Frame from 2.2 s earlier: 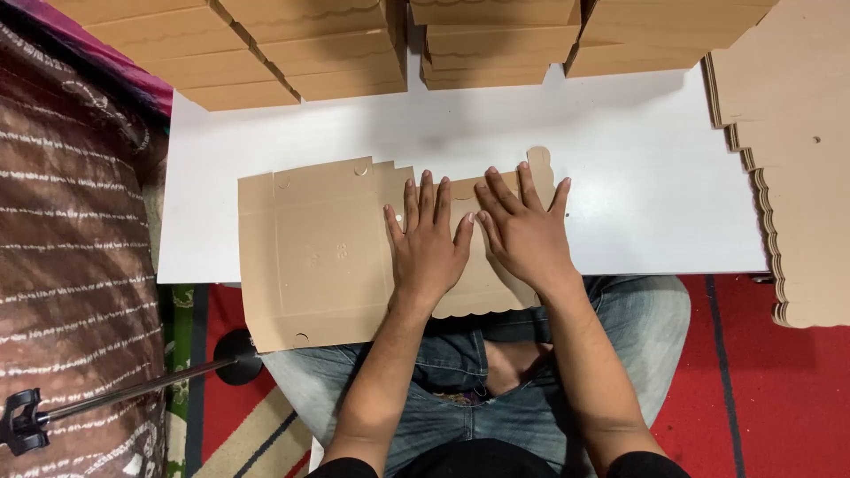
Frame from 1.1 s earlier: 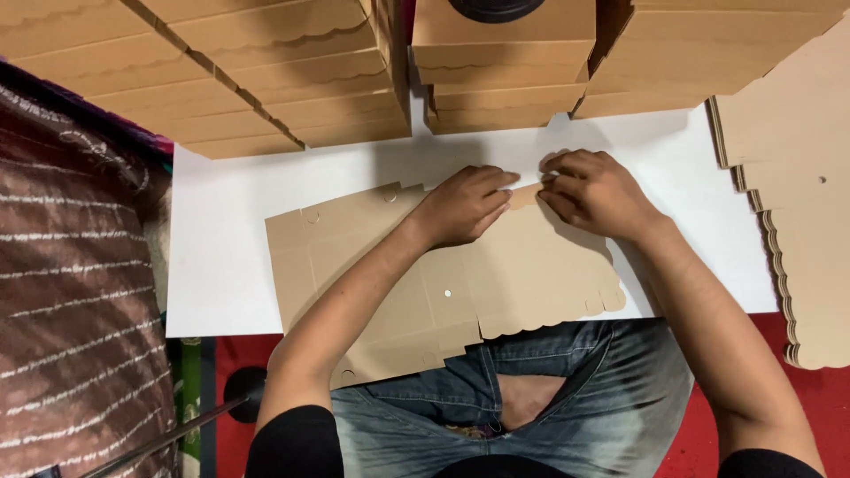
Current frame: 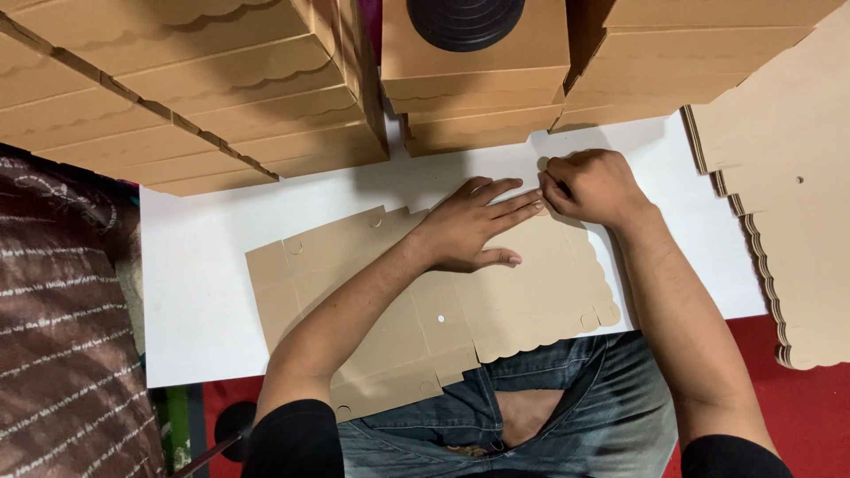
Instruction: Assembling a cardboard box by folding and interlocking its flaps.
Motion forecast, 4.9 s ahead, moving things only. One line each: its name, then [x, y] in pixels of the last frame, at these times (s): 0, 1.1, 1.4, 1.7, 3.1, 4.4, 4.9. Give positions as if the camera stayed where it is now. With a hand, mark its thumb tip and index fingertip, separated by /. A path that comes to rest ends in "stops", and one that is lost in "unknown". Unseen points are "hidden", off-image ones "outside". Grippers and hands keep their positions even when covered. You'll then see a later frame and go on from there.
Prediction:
left hand: [520, 260]/[540, 207] [501, 216]/[478, 220] [490, 207]/[474, 220] [485, 207]/[472, 222] [492, 205]/[475, 219] stops
right hand: [546, 177]/[571, 189] [541, 175]/[572, 186] [524, 192]/[559, 194] [517, 199]/[551, 200] stops

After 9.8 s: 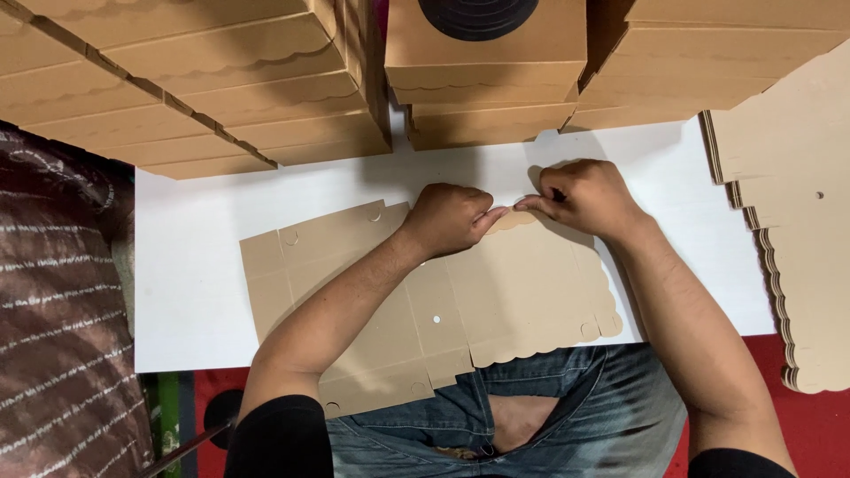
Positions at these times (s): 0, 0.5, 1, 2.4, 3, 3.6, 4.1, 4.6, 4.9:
left hand: [502, 211]/[474, 220] [501, 212]/[474, 222] [498, 211]/[472, 222] [499, 210]/[471, 221] [498, 212]/[469, 223] [477, 220]/[459, 230] [467, 225]/[454, 233] [461, 227]/[449, 235] [459, 229]/[447, 236]

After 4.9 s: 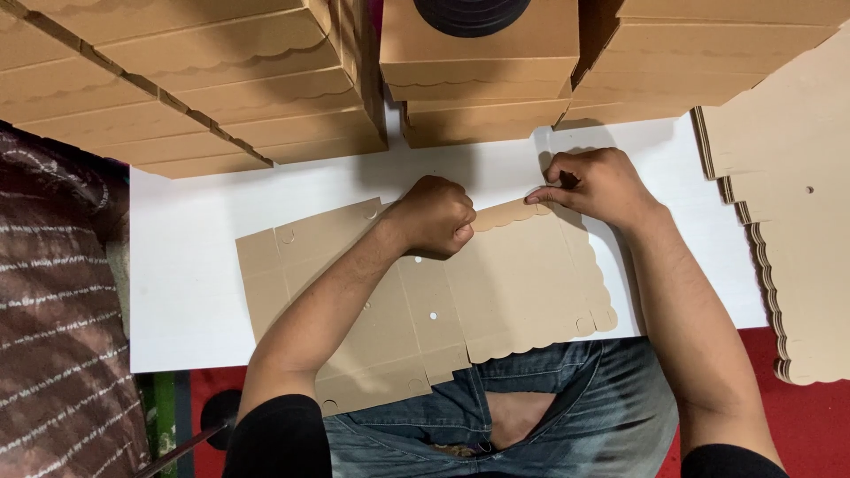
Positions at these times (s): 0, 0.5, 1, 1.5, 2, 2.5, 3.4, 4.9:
flat brown cardboard box blank: [425, 295] [425, 293] [423, 296] [412, 304] [398, 303] [397, 301] [387, 307] [383, 312]
left hand: [455, 226]/[444, 232] [453, 224]/[443, 233] [475, 214]/[460, 224] [457, 232]/[425, 237] [430, 231]/[413, 229] [414, 231]/[409, 227] [404, 236]/[400, 236] [427, 253]/[415, 239]
right hand: [531, 199]/[554, 183] [531, 199]/[552, 182] [518, 207]/[532, 185] [504, 229]/[528, 222] [497, 231]/[513, 218] [512, 225]/[520, 207] [521, 223]/[523, 199] [509, 255]/[518, 230]

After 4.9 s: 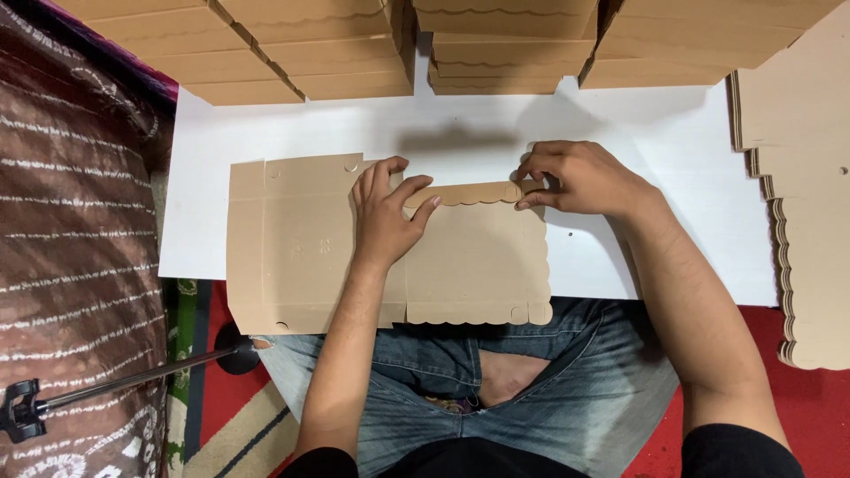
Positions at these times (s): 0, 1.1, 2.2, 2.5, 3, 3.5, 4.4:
left hand: [437, 200]/[427, 186] [505, 204]/[500, 189] [513, 157]/[500, 168] stops
right hand: [516, 208]/[529, 185] [525, 200]/[526, 174] [525, 154]/[540, 169] [523, 152]/[546, 171] [523, 151]/[542, 167] [529, 154]/[550, 169] [527, 162]/[537, 170]

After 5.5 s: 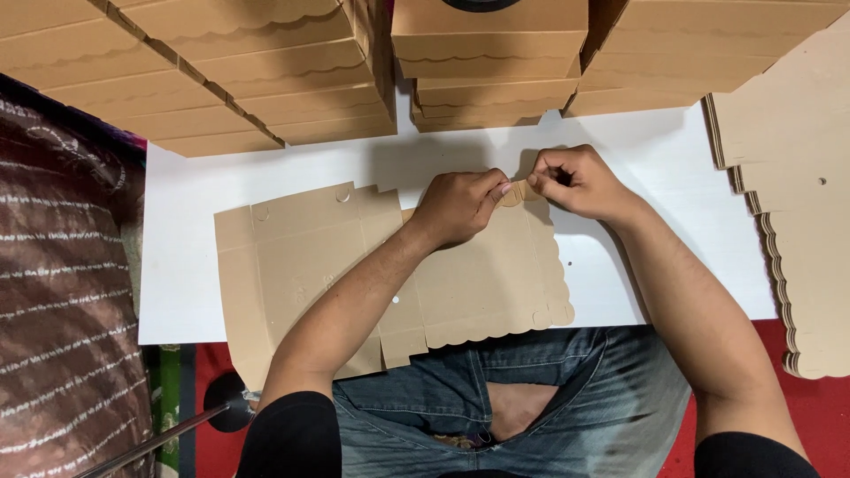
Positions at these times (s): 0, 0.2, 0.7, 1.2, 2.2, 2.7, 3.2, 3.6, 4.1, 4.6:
left hand: [504, 185]/[499, 193] [504, 184]/[499, 193] [504, 185]/[500, 195] [505, 187]/[500, 195] [511, 185]/[519, 180] [511, 189]/[521, 182] [511, 191]/[521, 187] [510, 189]/[520, 184] [509, 189]/[509, 188] [507, 187]/[507, 189]

